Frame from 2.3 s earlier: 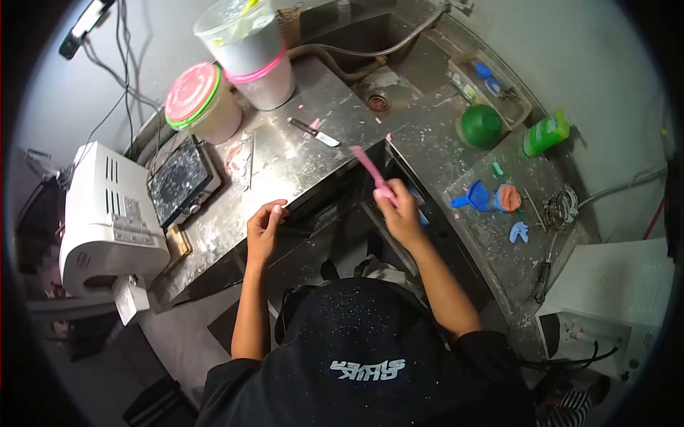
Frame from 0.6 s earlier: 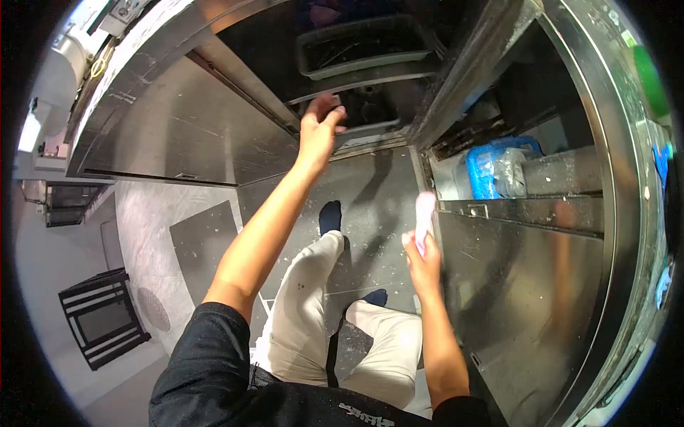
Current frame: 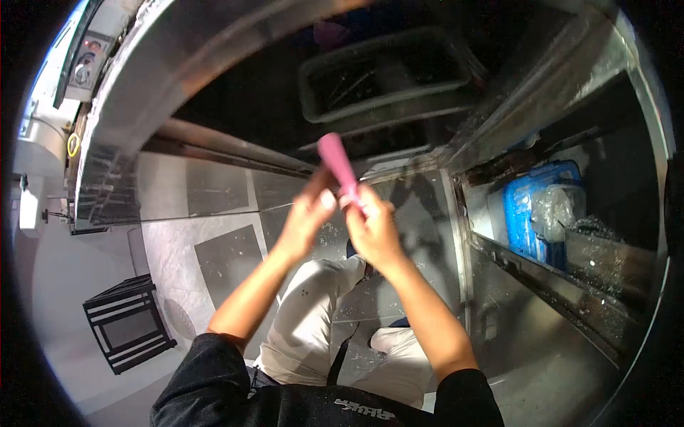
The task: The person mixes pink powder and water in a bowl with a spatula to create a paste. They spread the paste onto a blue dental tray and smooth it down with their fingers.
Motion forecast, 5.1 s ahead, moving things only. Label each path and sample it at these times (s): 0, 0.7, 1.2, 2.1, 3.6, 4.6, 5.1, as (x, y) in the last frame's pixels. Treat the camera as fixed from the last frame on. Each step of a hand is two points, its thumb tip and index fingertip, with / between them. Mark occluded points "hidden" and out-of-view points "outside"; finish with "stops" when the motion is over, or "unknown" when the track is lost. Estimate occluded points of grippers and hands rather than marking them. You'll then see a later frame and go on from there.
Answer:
right hand: (346, 202)/(347, 200) (294, 126)/(310, 110) (362, 135)/(465, 95) unknown

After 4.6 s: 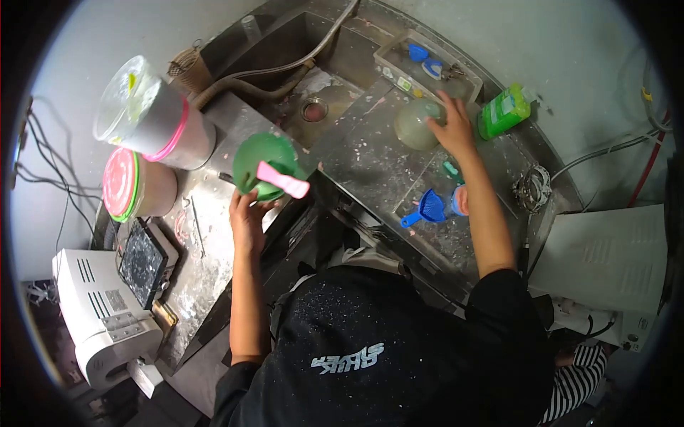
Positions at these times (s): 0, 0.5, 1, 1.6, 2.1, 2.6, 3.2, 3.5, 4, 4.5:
pink mixing spatula: (280, 179) (349, 149) (368, 138) (400, 138) (425, 139) (240, 232) (182, 253) (211, 255) stops
green rubber mixing bowl: (264, 165) (330, 138) (361, 120) (423, 106) (421, 129) stops
translucent mixing bowl: (419, 124) (445, 105) (476, 151) (525, 149) (518, 158) (304, 154) (204, 237) (210, 239) (205, 235) (204, 234)
left hand: (252, 191)/(255, 178) (325, 155)/(327, 141) (358, 123)/(377, 124) (407, 116)/(443, 91) (404, 149)/(442, 127) (224, 206)/(228, 196) (180, 239)/(163, 221) (194, 245)/(195, 252) (191, 243)/(198, 256) (127, 213)/(115, 206)
right hand: (428, 118)/(436, 100) (464, 107)/(470, 98) (488, 145)/(503, 135) (546, 171)/(517, 140) (541, 177)/(516, 146) (333, 132)/(308, 126) (200, 215)/(189, 230) (212, 205)/(224, 222) (216, 216)/(219, 203) (186, 207)/(190, 197)

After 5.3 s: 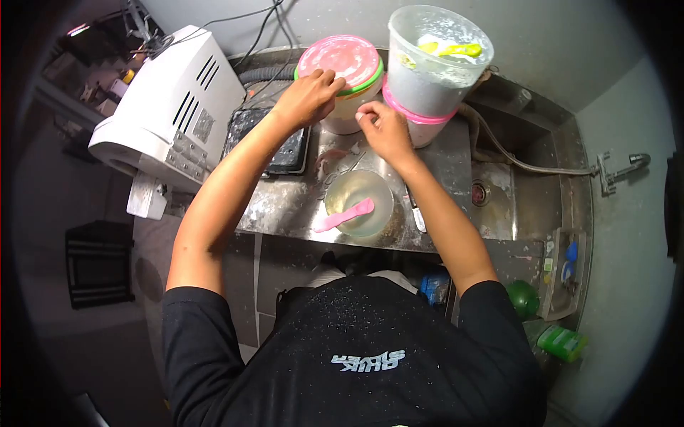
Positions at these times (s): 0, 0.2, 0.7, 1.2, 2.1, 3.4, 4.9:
pink mixing spatula: (345, 216) (345, 216) (345, 216) (345, 216) (294, 153) (301, 178) (298, 160)
translucent mixing bowl: (359, 203) (359, 203) (359, 203) (358, 202) (303, 126) (313, 139) (306, 125)
pink and green tub lid: (340, 65) (326, 45) (266, 120) (267, 128) stops
orange powder scoop: hidden (337, 93) (339, 86) (334, 96) (331, 64) (340, 78) (339, 108)
left hand: (329, 98)/(339, 85) (310, 71)/(316, 58) (265, 153)/(267, 146) (325, 199)/(336, 206) (292, 142)/(309, 138) (301, 164)/(314, 148) (297, 146)/(306, 139)
right hand: (360, 115)/(362, 112) (359, 95)/(360, 91) (347, 80)/(346, 75) (340, 97)/(346, 94) (345, 69)/(350, 78) (355, 97)/(354, 89) (340, 127)/(344, 120)

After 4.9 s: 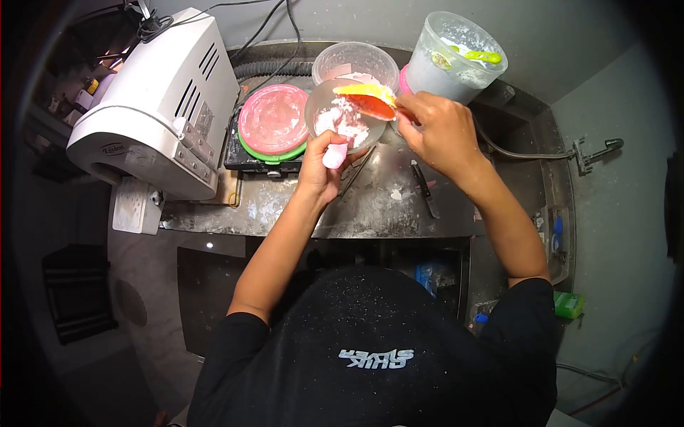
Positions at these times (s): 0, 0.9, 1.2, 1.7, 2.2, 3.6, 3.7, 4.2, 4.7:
pink mixing spatula: (337, 153) (345, 183) (391, 174) (466, 199) (499, 201) (523, 199) stops
translucent mixing bowl: (345, 116) (353, 136) (373, 167) (431, 196) (480, 183) (510, 182) stops
orange powder scoop: (370, 101) (335, 81) stops
left hand: (340, 138)/(346, 131) (322, 148)/(347, 143) (338, 150)/(365, 147) (409, 173)/(427, 176) (467, 159)/(475, 171) (505, 158)/(505, 169) unknown
right hand: (403, 119)/(405, 112) (351, 192)/(327, 167) (396, 177)/(399, 171) (472, 206)/(474, 202) (547, 198)/(547, 202) (587, 170)/(589, 165) (587, 170)/(591, 165) (568, 154)/(568, 153) (568, 154)/(567, 155)

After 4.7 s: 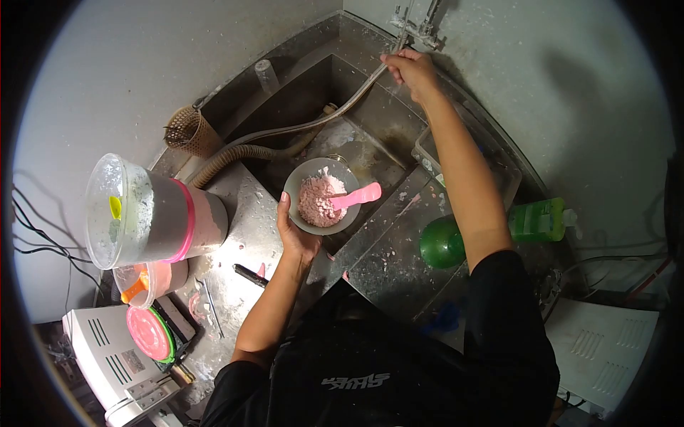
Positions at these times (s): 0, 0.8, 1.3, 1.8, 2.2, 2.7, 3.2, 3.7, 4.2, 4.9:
pink mixing spatula: (355, 197) (362, 157) (378, 94) (403, 86) (393, 94) (396, 94) (394, 88) (399, 92) (380, 121) (393, 89)
translucent mixing bowl: (322, 196) (338, 151) (376, 95) (391, 84) (388, 85) (389, 85) (391, 90) (391, 94) (378, 112) (387, 90)
left hand: (280, 193)/(311, 181) (309, 142)/(334, 139) (354, 80)/(372, 84) (370, 67)/(386, 73) (372, 70)/(386, 76) (371, 68)/(388, 76) (369, 72)/(387, 79) (371, 77)/(386, 84) (363, 101)/(373, 103) (369, 76)/(381, 77)
right hand: (381, 58)/(384, 57) (372, 150)/(371, 137) (396, 95)/(388, 91) (412, 91)/(412, 88) (409, 93)/(408, 94) (411, 95)/(412, 95) (410, 88)/(400, 82) (411, 91)/(405, 87) (388, 123)/(391, 122) (405, 97)/(388, 88)

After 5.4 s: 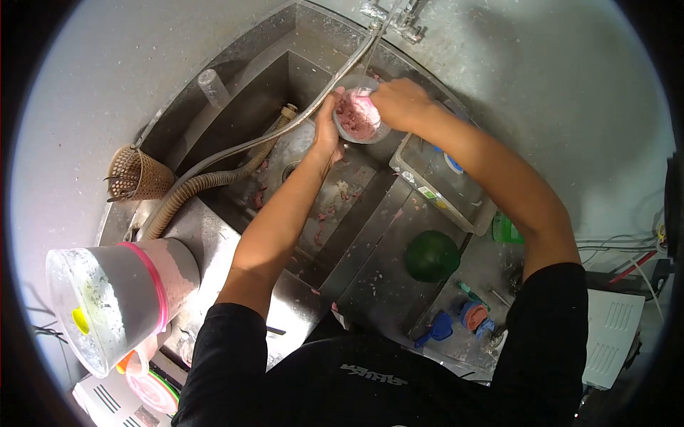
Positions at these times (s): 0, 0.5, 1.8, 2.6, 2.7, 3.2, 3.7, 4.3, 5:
pink mixing spatula: (366, 99) (360, 118) (345, 181) (375, 322) (374, 330) (351, 380) (351, 379) (351, 378) hidden
translucent mixing bowl: (361, 109) (360, 123) (330, 188) (364, 316) (370, 332) (345, 379) (342, 386) (346, 376) (337, 370)
left hand: (336, 89)/(356, 93) (338, 99)/(354, 105) (297, 173)/(315, 172) (344, 314)/(359, 297) (351, 337)/(353, 317) (338, 380)/(330, 367) (338, 386)/(327, 373) (343, 377)/(330, 365) (335, 372)/(319, 362)
right hand: (384, 110)/(385, 110) (380, 131)/(365, 125) (352, 194)/(338, 188) (383, 329)/(386, 321) (390, 346)/(390, 339) (362, 387)/(356, 380) (347, 396)/(350, 394) (346, 384)/(349, 381) (330, 380)/(331, 376)

